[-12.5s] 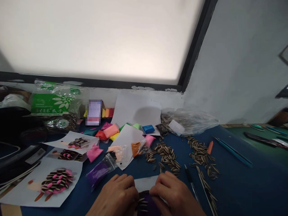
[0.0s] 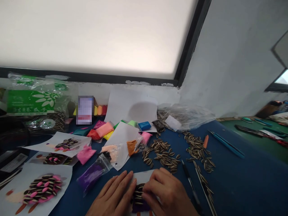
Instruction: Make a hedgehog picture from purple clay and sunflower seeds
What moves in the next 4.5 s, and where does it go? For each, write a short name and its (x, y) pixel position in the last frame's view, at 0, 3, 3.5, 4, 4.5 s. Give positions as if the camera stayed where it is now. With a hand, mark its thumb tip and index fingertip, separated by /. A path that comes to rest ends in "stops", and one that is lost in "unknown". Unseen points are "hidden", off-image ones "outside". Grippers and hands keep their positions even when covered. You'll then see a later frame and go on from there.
striped sunflower seed: hidden (159, 170) (138, 200) (140, 207) (138, 208)
left hand: (129, 205)/(137, 181) outside/(137, 178) outside/(137, 179) outside/(134, 179) outside/(125, 210)
right hand: (147, 187)/(146, 196) (161, 172)/(153, 171) (150, 201)/(139, 207) (146, 198)/(146, 212) (147, 199)/(146, 214)

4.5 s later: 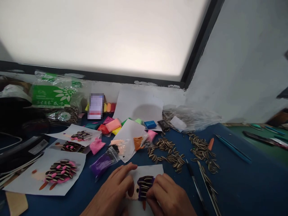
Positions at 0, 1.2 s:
left hand: (114, 212)/(133, 197) (121, 207)/(143, 197)

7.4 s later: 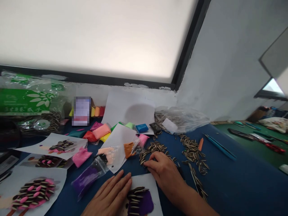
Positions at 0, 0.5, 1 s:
striped sunflower seed: hidden (153, 162) (144, 187)
right hand: (150, 165)/(144, 168) (157, 163)/(153, 168) (151, 187)/(144, 193)

